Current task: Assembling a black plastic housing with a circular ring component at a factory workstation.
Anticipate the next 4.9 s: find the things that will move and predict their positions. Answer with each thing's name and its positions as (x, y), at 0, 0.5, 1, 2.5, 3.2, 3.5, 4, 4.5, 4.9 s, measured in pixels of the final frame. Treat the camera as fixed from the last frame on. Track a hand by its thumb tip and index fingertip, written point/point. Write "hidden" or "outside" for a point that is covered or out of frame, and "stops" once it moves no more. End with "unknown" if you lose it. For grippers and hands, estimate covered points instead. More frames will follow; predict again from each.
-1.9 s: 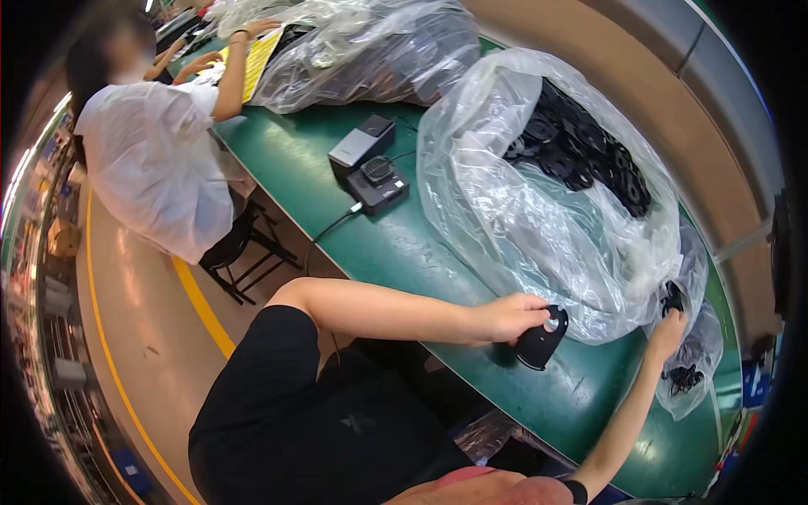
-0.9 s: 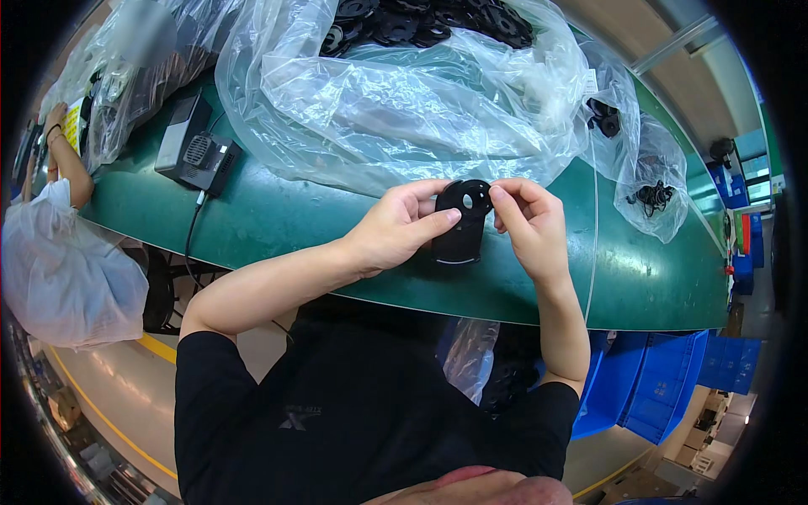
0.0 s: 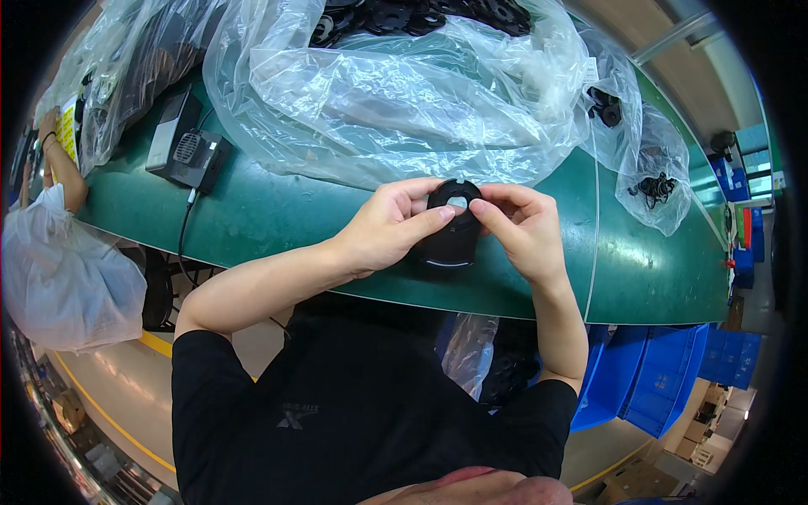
black plastic housing plate: (452, 226) (444, 236) (442, 237) (452, 237) (456, 243) (448, 253) (443, 258) (442, 263) (448, 248)
flat black plastic ring: (457, 203) (447, 213) (444, 216) (455, 216) (461, 222) (458, 226) (454, 239) (455, 244) (457, 225)
thin black C-shaped clip ring: hidden hidden (642, 194) (502, 230) (469, 221) (460, 220) (456, 230) (456, 236) (459, 224)
left hand: (454, 210)/(468, 192) (439, 210)/(450, 200) (438, 213)/(448, 205) (440, 212)/(461, 209) (444, 223)/(466, 215) (444, 224)/(461, 222) (441, 235)/(454, 226) (442, 235)/(452, 229) (443, 227)/(454, 216)
right hand: (476, 205)/(474, 190) (634, 179)/(637, 177) (633, 191)/(636, 190) (495, 249)/(518, 203) (458, 246)/(486, 202) (459, 236)/(480, 196) (462, 226)/(462, 213) (459, 228)/(455, 221) (464, 243)/(481, 201)

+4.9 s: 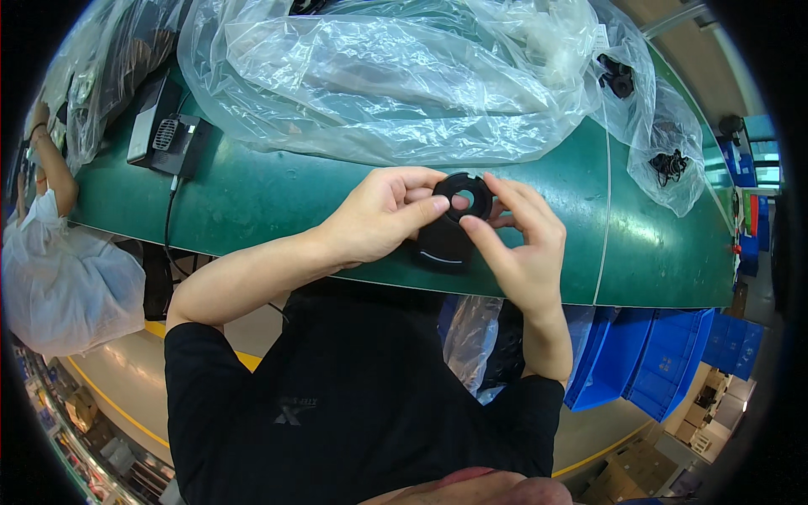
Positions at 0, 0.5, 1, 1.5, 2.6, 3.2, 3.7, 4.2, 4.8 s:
black plastic housing plate: (452, 225) (454, 222) (463, 222) (461, 222) (457, 222) (459, 234) (452, 231) (452, 235) (423, 234)
flat black plastic ring: (462, 199) (464, 197) (467, 201) (467, 210) (461, 211) (465, 222) (458, 217) (457, 215) hidden
thin black C-shaped clip ring: (465, 198) (466, 197) (470, 201) (469, 213) (465, 213) (468, 224) (462, 217) (461, 211) (437, 214)
left hand: (447, 202)/(458, 190) (448, 213)/(464, 184) (447, 229)/(462, 195) (445, 229)/(462, 199) (442, 234)/(458, 204) (445, 244)/(462, 216) (442, 240)/(454, 216) (445, 245)/(465, 188) (435, 223)/(442, 211)
right hand: (469, 220)/(489, 173) (470, 217)/(492, 182) (483, 230)/(499, 205) (472, 237)/(488, 219) (465, 238)/(477, 225) (473, 247)/(487, 235) (464, 239)/(490, 212) (484, 221)/(493, 207) (452, 228)/(461, 212)

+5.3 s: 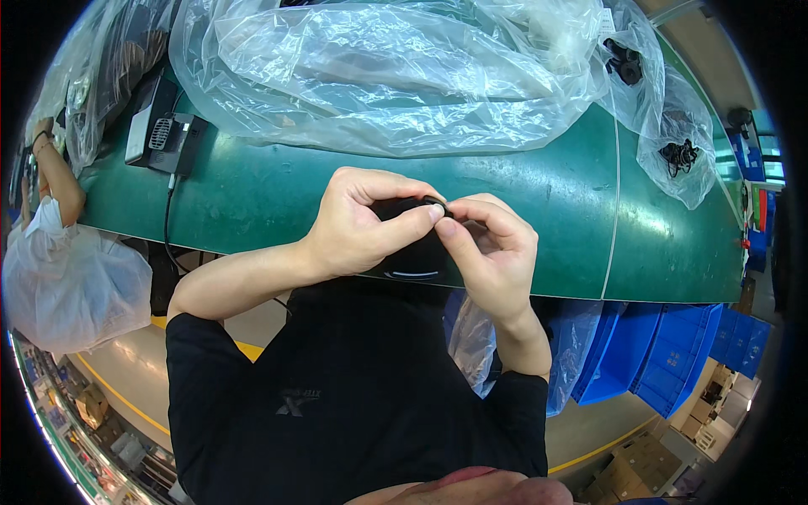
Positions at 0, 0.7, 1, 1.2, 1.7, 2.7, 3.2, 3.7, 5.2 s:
black plastic housing plate: (415, 240) (446, 242) (458, 234) (458, 234) (454, 231) (494, 344) (493, 369) hidden hidden
flat black plastic ring: hidden (450, 219) (461, 206) (463, 210) (458, 206) hidden hidden hidden hidden
left hand: (430, 209)/(437, 206) (440, 211)/(461, 196) (450, 217)/(467, 191) (450, 213)/(467, 184) (442, 196)/(462, 185) (430, 197)/(445, 188) (429, 214)/(448, 208) (447, 240)/(463, 234) (432, 240)/(454, 214)
right hand: (444, 217)/(447, 207) (475, 204)/(470, 203) (477, 212)/(482, 190) (462, 225)/(474, 183) (473, 211)/(474, 180) (508, 339)/(507, 328) (505, 367)/(500, 370) (601, 333)/(606, 321) outside

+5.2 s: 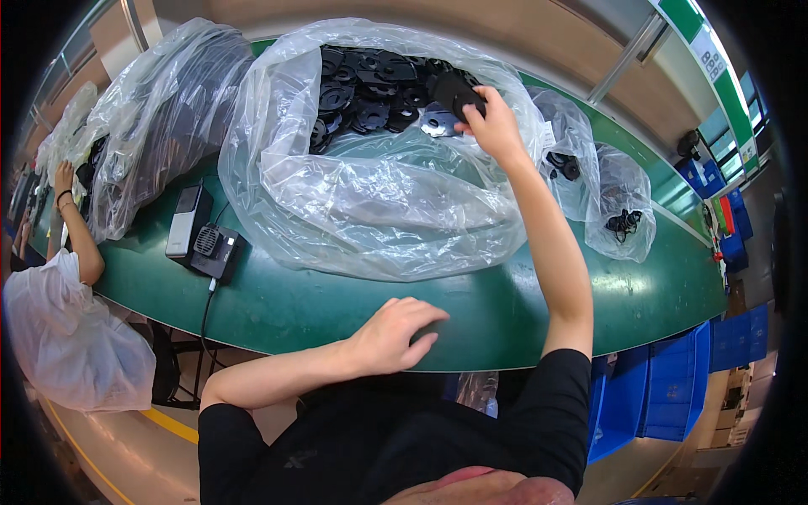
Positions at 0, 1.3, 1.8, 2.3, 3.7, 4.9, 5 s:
black plastic housing plate: (457, 97) (449, 320) (449, 322) (445, 308) (445, 313) stops
flat black plastic ring: hidden (560, 158) (563, 165) (544, 193) (444, 294) (449, 301) (449, 300)
left hand: (432, 338)/(446, 317) (452, 303)/(457, 297) (452, 307)/(458, 301) (442, 285)/(448, 279) (440, 300)/(446, 283) stops
right hand: (472, 105)/(473, 97) (561, 161)/(572, 154) (566, 173)/(571, 162) (555, 197)/(557, 187) (528, 257)/(524, 249) (620, 224)/(623, 225) (615, 232)/(618, 233)

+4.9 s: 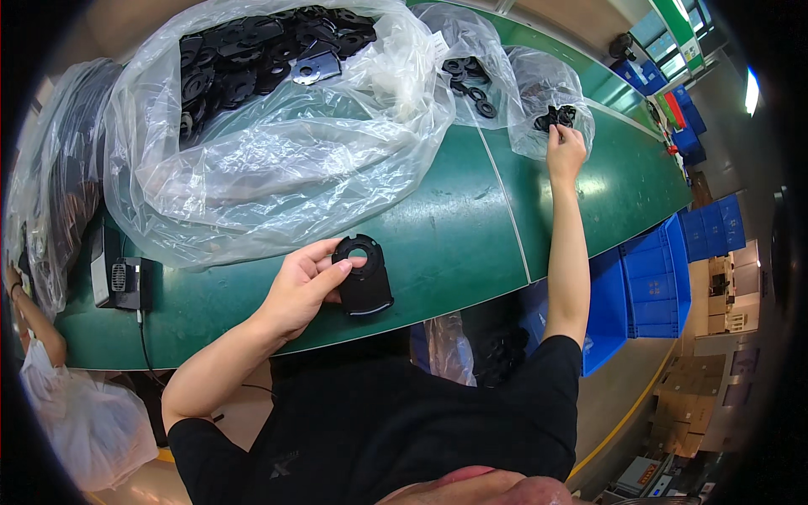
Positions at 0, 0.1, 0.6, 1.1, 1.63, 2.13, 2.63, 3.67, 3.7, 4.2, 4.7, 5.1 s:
flat black plastic ring: (357, 256) (356, 255) (356, 250) (357, 251) (365, 252) (365, 249) (365, 262) (369, 270) (369, 270) (361, 248) stops
thin black C-shaped clip ring: (557, 128) (556, 141) (430, 231) (424, 238) (368, 248) (368, 246) (364, 253) (367, 262) (367, 262) (362, 246) (359, 248) (366, 253)
left hand: (348, 261)/(357, 241) (346, 261)/(356, 241) (347, 256)/(354, 235) (341, 250)/(357, 237) (349, 256)/(368, 236) (351, 260)/(367, 237) (351, 265)/(368, 250) (353, 267)/(368, 267) (353, 267)/(368, 267) (345, 250)/(358, 245) stops
right hand: (553, 126)/(557, 126) (548, 136)/(551, 136) (427, 244)/(435, 234) (431, 250)/(431, 213) (374, 275)/(382, 223) (375, 272)/(374, 226) (370, 257)/(369, 222) (365, 253)/(363, 251) (365, 253)/(363, 251) (377, 261)/(377, 221) (370, 264)/(377, 233) (377, 269)/(387, 255)

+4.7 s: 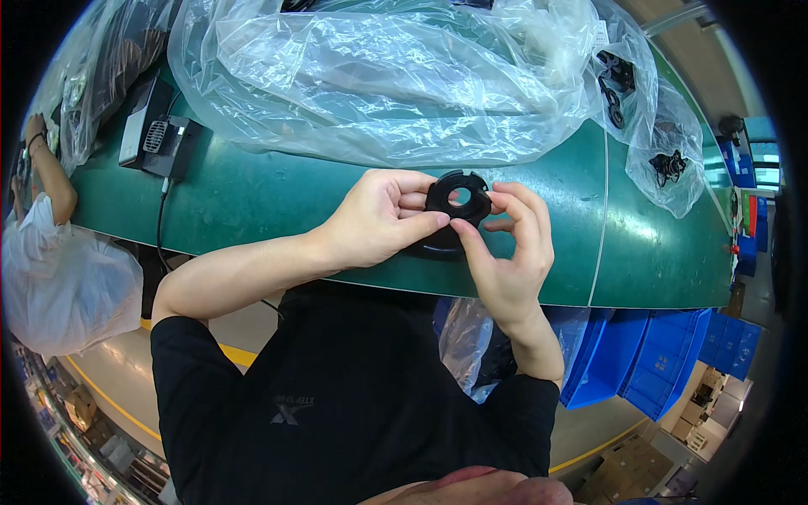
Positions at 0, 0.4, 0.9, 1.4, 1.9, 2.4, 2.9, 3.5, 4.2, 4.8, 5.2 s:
black plastic housing plate: (449, 221) (457, 221) (457, 226) (452, 222) (440, 240) (419, 238) (417, 243) (447, 242) (462, 237) (460, 237) (450, 254)
flat black plastic ring: (458, 198) (464, 204) (463, 213) (458, 205) (445, 224) hidden hidden (450, 223) (466, 214) (464, 215) (456, 233)
thin black C-shaped clip ring: (462, 197) (467, 205) (466, 214) (461, 204) (454, 215) (437, 211) (436, 212) hidden hidden hidden hidden
left hand: (446, 218)/(459, 195) (446, 222)/(461, 195) (446, 236)/(461, 212) (444, 230)/(456, 197) (447, 241)/(466, 202) (438, 224)/(445, 210) (436, 222)/(446, 213) (443, 207)/(459, 202) (447, 217)/(467, 196) (445, 216)/(465, 200) (447, 217)/(459, 226)
right hand: (466, 219)/(494, 190) (471, 227)/(489, 218) (471, 235)/(487, 228) (468, 228)/(499, 185) (472, 224)/(481, 217) (448, 230)/(452, 215) (448, 228)/(453, 219) (476, 215)/(473, 208) (475, 224)/(481, 199) (468, 232)/(477, 197) (480, 226)/(473, 211)

